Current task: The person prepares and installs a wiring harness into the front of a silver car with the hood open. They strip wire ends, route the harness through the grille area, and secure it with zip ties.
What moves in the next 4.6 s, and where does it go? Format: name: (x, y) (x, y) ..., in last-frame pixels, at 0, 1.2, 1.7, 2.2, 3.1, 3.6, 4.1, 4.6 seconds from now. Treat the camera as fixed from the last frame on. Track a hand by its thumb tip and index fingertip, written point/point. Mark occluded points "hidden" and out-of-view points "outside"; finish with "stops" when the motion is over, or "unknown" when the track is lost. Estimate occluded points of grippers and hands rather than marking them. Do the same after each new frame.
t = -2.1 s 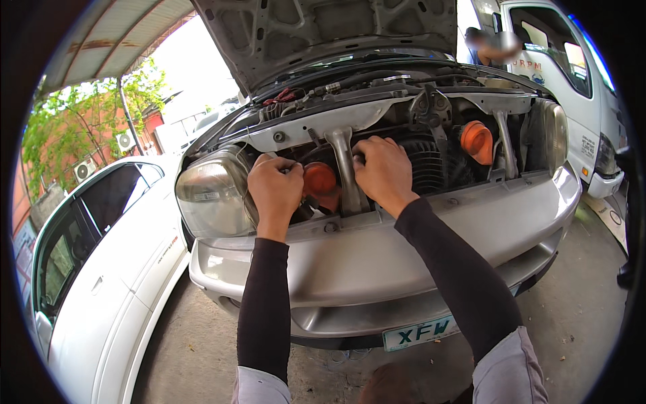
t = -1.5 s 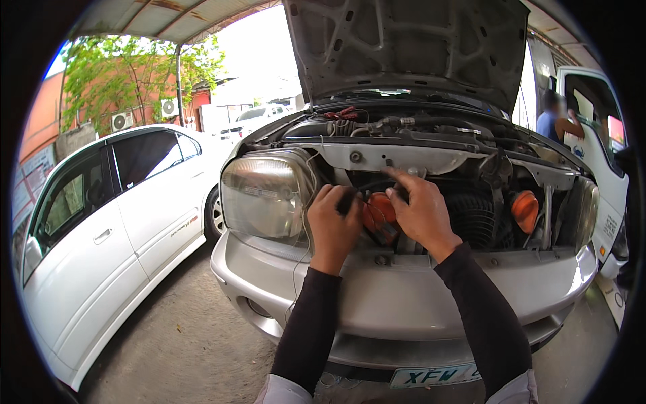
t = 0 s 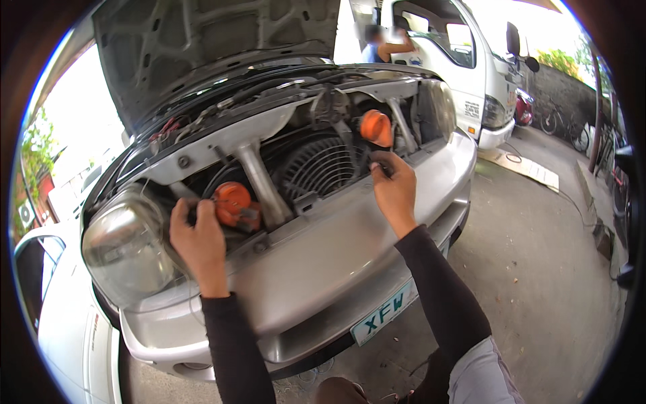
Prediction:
black wiring harness: (214, 180) (214, 181) (210, 190) (212, 187) (215, 186) (223, 181) (229, 185) (222, 194)
left hand: (202, 203)/(201, 208) (200, 214)/(199, 217) (207, 205)/(205, 208) (199, 198)/(198, 202) (213, 196)/(209, 192) (218, 190)/(218, 171) (218, 192)/(220, 174) (217, 199)/(216, 186)
right hand: (371, 165)/(369, 157) (265, 161)/(256, 152) (232, 182)/(222, 173) (233, 181)/(223, 170) (230, 194)/(215, 181) (229, 186)/(229, 179) (236, 191)/(236, 186) (232, 198)/(227, 193)

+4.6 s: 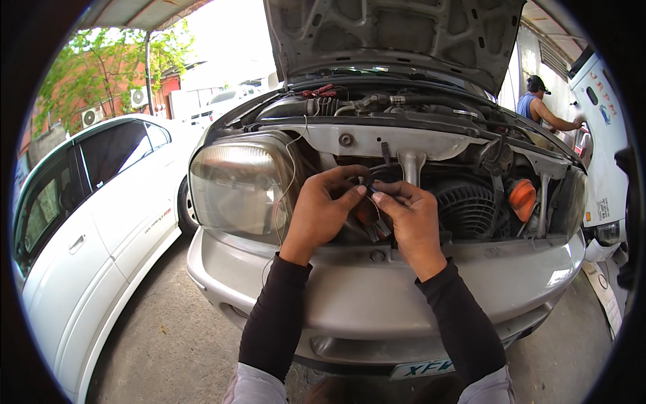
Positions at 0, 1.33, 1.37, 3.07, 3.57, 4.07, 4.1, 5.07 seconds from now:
black wiring harness: (367, 187) (375, 196) (374, 196) hidden hidden hidden hidden (399, 198)
black cutting pliers: hidden hidden hidden hidden hidden outside outside (537, 361)
left hand: (361, 190)/(364, 176) (366, 200)/(378, 190) (366, 201)/(379, 190) unknown
right hand: (376, 196)/(372, 189) (380, 203)/(378, 203) (380, 203)/(377, 203) (374, 174)/(373, 168) (410, 304)/(427, 293) outside outside (529, 376)/(522, 368)

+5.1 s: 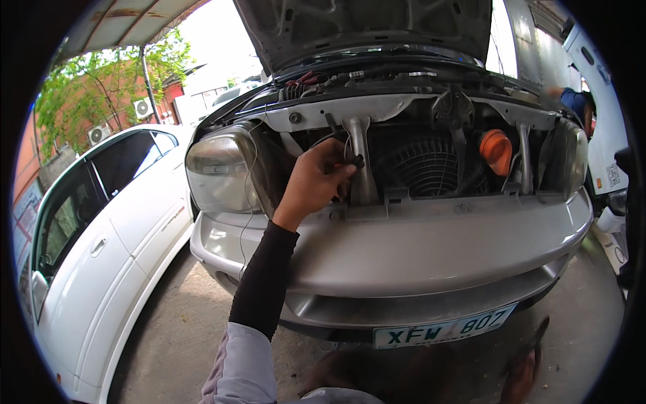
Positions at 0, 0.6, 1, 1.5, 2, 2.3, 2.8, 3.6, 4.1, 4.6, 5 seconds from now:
black wiring harness: (353, 162) (363, 158) (362, 158) (350, 157) (354, 156) (363, 155) (361, 162) (345, 155) (348, 160) (352, 175) (339, 161)
black cutting pliers: (538, 336) (390, 173) (389, 174) (382, 174) (379, 172) (401, 176) (397, 172) (376, 170) (369, 157) outside hidden
left hand: (352, 168)/(349, 159) (361, 162)/(354, 155) (361, 164)/(356, 158) (355, 161)/(343, 155) (354, 157)/(343, 155) (362, 168)/(354, 160) (361, 170)/(357, 159) (345, 153)/(349, 153) (345, 166)/(352, 160) (344, 185)/(369, 171) (337, 169)/(337, 155)
right hand: (529, 354)/(523, 344) (396, 196)/(405, 188) (389, 194)/(401, 190) (379, 187)/(396, 180) (389, 194)/(399, 192) (393, 190)/(413, 190) (395, 187)/(409, 179) (388, 192)/(400, 172) (377, 175)/(390, 161) outside outside

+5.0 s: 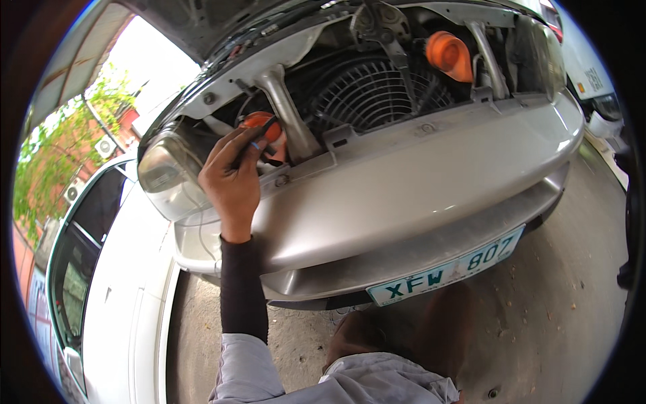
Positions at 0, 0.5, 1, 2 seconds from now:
black wiring harness: (258, 133) (267, 150) (287, 153) (294, 150)
left hand: (259, 143)/(253, 128) (268, 154)/(264, 148) (288, 164)/(282, 157) (296, 172)/(291, 162)
right hand: (451, 393)/(453, 394) (435, 237)/(437, 230) (299, 156)/(296, 151) (298, 137)/(300, 133)

